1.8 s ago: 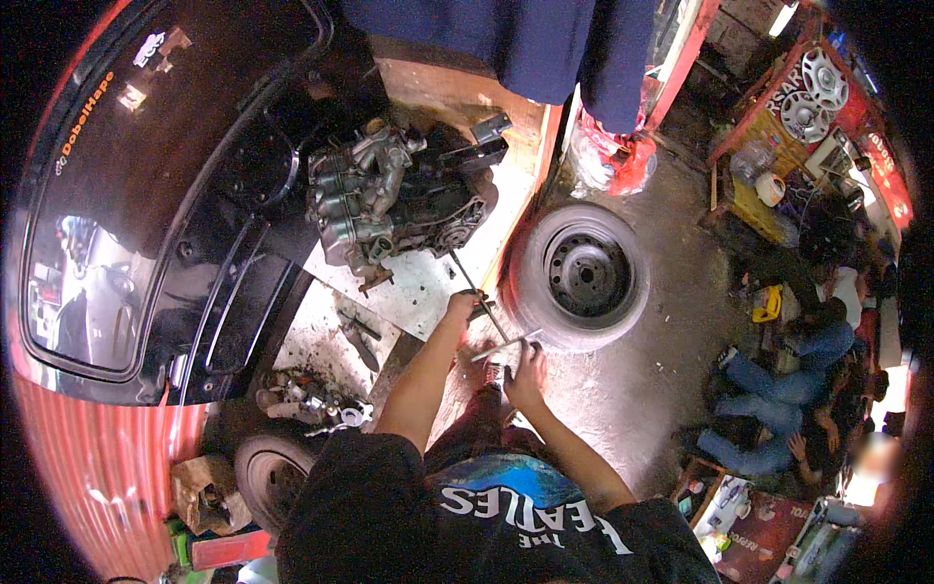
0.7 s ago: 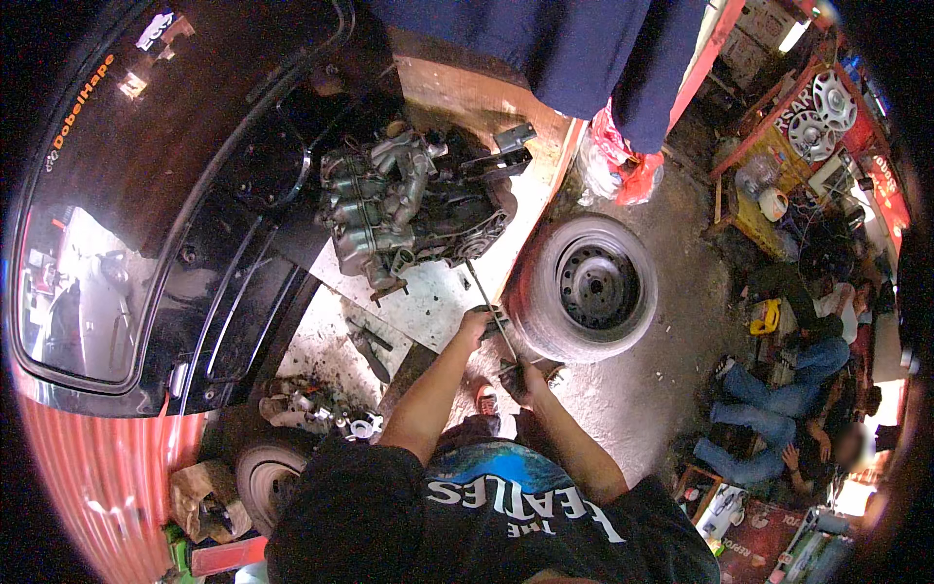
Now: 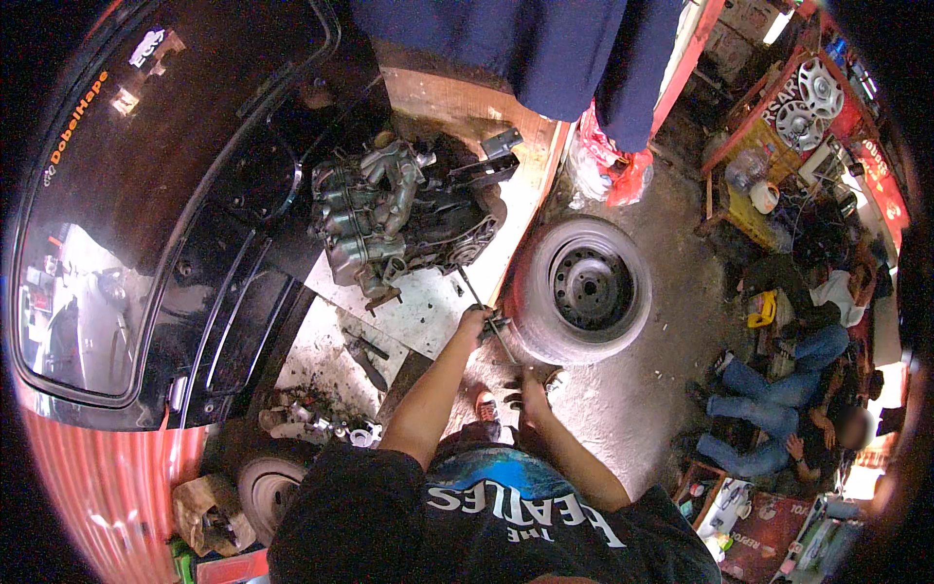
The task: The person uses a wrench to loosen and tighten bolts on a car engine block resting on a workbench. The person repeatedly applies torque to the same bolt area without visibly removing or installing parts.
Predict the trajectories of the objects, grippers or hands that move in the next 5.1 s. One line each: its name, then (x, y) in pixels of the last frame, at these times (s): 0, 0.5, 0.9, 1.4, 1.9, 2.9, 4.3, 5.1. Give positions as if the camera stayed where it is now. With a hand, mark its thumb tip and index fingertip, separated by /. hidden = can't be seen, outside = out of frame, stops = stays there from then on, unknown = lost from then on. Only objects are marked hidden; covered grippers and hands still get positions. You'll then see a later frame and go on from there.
right hand: (520, 365)/(516, 371) (517, 358)/(498, 366) (513, 360)/(513, 365) (514, 362)/(519, 361) (510, 368)/(518, 364) (505, 367)/(540, 344) (510, 374)/(508, 367) (523, 375)/(539, 363)

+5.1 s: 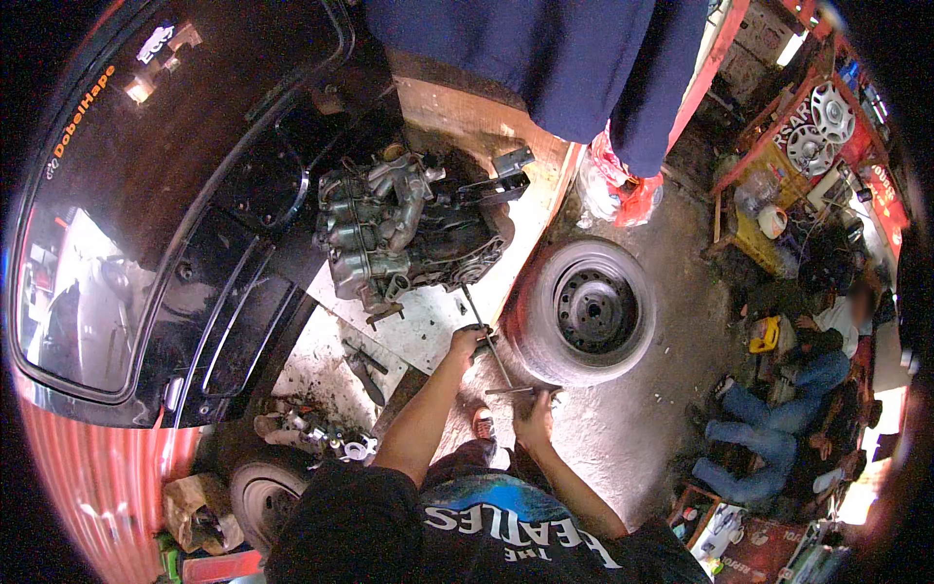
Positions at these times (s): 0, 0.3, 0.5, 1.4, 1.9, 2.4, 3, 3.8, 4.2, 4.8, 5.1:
right hand: (523, 397)/(539, 387) (514, 382)/(499, 387) (520, 395)/(541, 389) (520, 373)/(511, 378) (526, 366)/(501, 378) (518, 368)/(504, 367) (531, 361)/(512, 369) (532, 374)/(525, 377) (521, 369)/(500, 374) (532, 370)/(520, 371) (502, 378)/(517, 372)

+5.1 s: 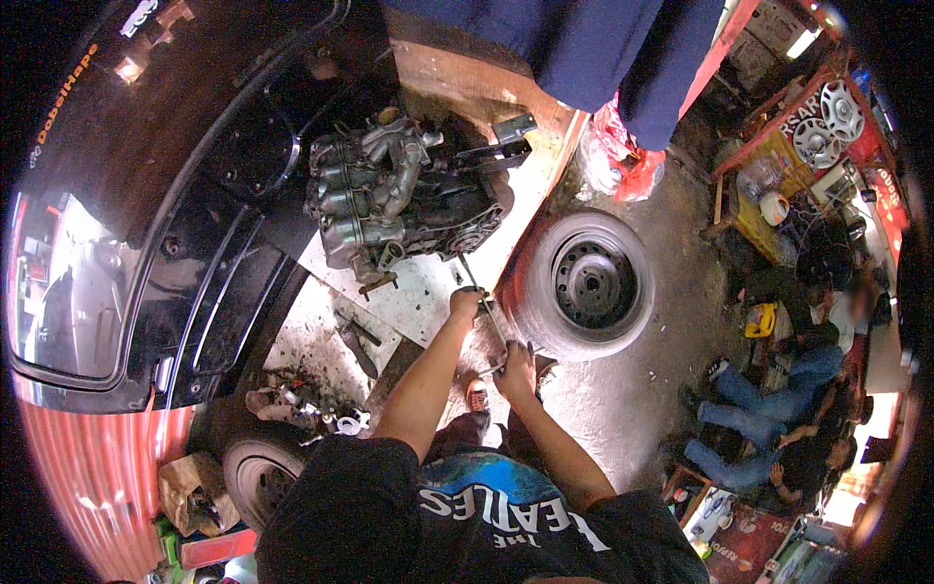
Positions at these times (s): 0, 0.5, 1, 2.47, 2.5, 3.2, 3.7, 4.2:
metal T-handle socket wrench: (486, 307) (484, 307) (483, 308) (484, 310) (483, 310) (550, 356) (583, 362) (576, 359)
left hand: (482, 290)/(484, 290) (482, 291)/(482, 292) (478, 291)/(478, 289) (478, 295)/(479, 293) (478, 295)/(479, 294) (453, 293)/(447, 291) (449, 287)/(445, 284) (461, 264)/(457, 266)
right hand: (499, 352)/(514, 346) (502, 372)/(515, 347) (525, 337)/(502, 340) (504, 350)/(504, 353) (510, 348)/(504, 353) (575, 382)/(566, 390) (608, 381)/(598, 391) (605, 381)/(595, 391)

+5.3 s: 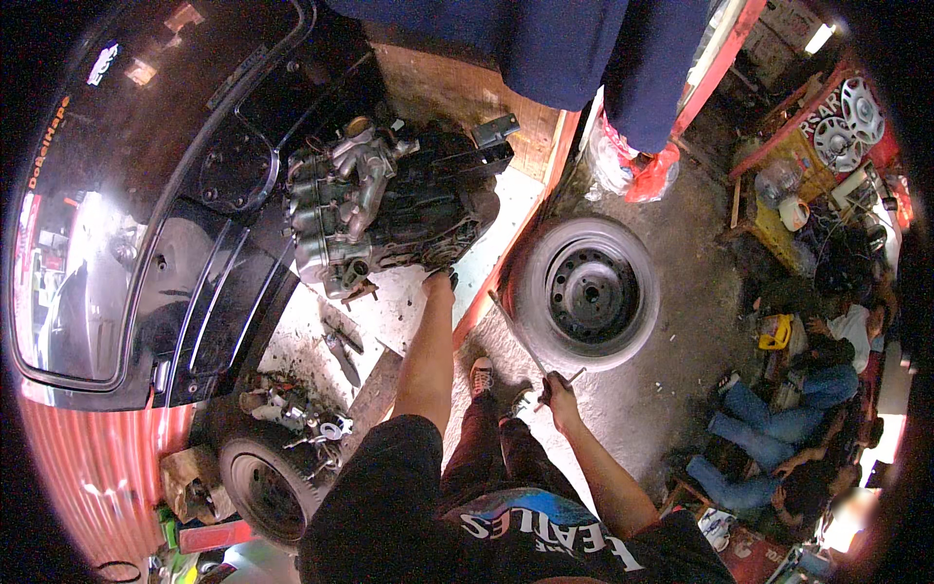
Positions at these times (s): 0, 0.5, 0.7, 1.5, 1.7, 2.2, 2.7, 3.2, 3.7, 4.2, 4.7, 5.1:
metal T-handle socket wrench: (522, 342) (485, 315) (480, 312) (479, 319) (476, 321) (477, 321) (477, 319) (474, 318) (476, 316) (476, 319) (479, 315) (514, 353)
left hand: (448, 269)/(447, 267) (436, 264)/(441, 264) (441, 264)/(445, 265) (443, 263)/(447, 262) (444, 264)/(447, 264) (476, 304)/(476, 303) (476, 304)/(477, 303) (474, 303)/(474, 302) (473, 304)/(471, 304) (473, 301)/(474, 302) (461, 305)/(461, 308) (449, 286)/(438, 286)
right hand: (551, 373)/(544, 380) (516, 355)/(508, 364) (509, 355)/(498, 358) (503, 358)/(494, 362) (498, 359)/(491, 367) (510, 362)/(496, 369) (501, 370)/(497, 370) (502, 362)/(495, 368) (493, 364)/(496, 368) (489, 372)/(503, 367) (507, 356)/(506, 358) (536, 396)/(533, 406)

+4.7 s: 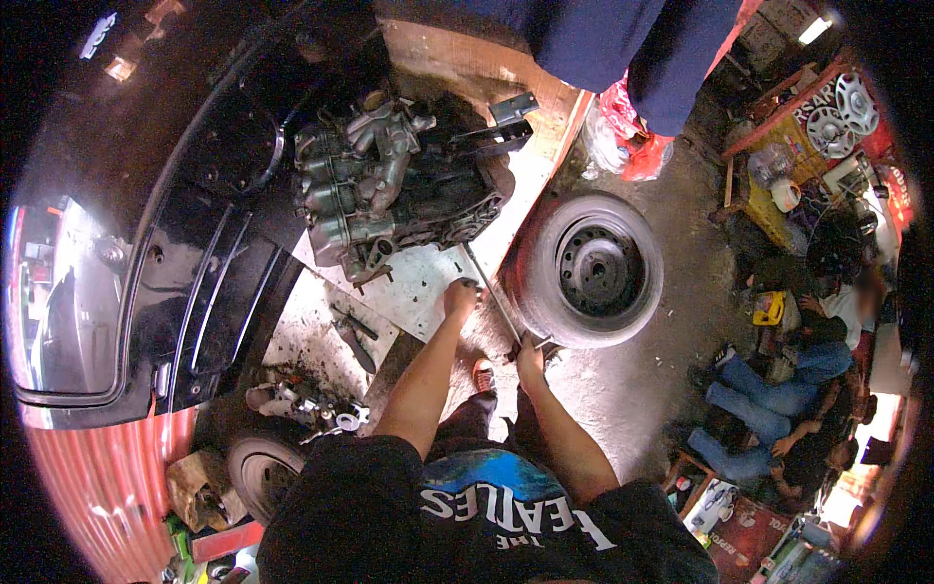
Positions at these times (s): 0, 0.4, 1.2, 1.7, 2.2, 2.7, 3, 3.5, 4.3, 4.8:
metal T-handle socket wrench: (493, 293) (528, 330) (576, 342) (590, 344) (579, 324) (533, 277) (526, 274) (518, 277) stops
left hand: (474, 284)/(473, 287) (460, 265)/(449, 265) (477, 238)/(470, 233) (481, 217)/(461, 214) (474, 209)/(459, 210) (458, 211)/(473, 213) (469, 214)/(474, 215) (476, 222)/(479, 222) (507, 258)/(511, 258) (508, 257)/(509, 254)
right hand: (524, 333)/(521, 335) (553, 373)/(549, 383) (601, 368)/(596, 385) (611, 375)/(605, 391) (603, 360)/(596, 377) (572, 319)/(564, 338) (561, 316)/(554, 333) (544, 324)/(537, 341) (556, 335)/(547, 340) (553, 336)/(528, 344)

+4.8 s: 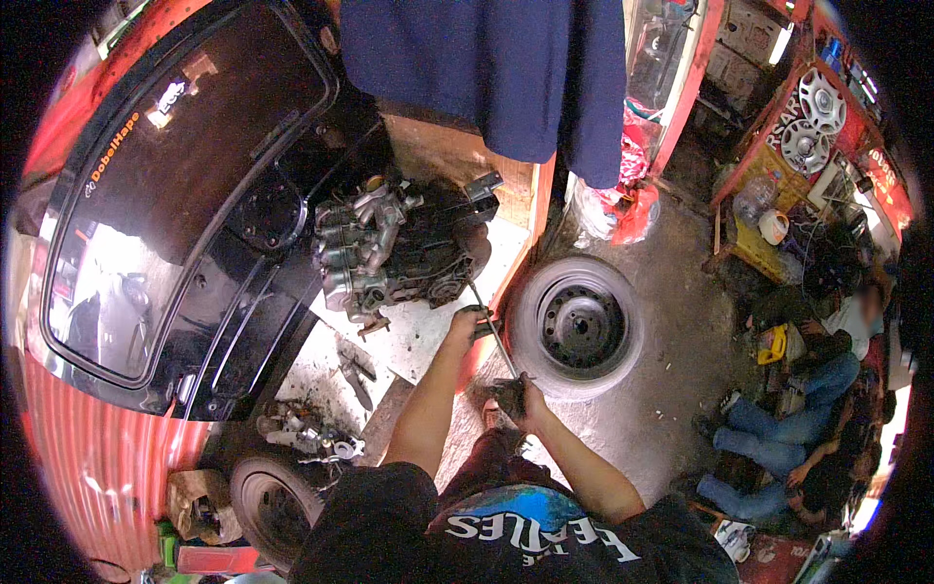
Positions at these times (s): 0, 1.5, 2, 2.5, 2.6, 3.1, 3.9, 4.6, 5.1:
right hand: (523, 374)/(501, 382) (510, 387)/(528, 367) (528, 372)/(545, 372) (530, 359)/(523, 374) (533, 357)/(520, 369) (531, 391)/(557, 372) (539, 366)/(537, 369) (519, 364)/(516, 368) (531, 372)/(542, 367)

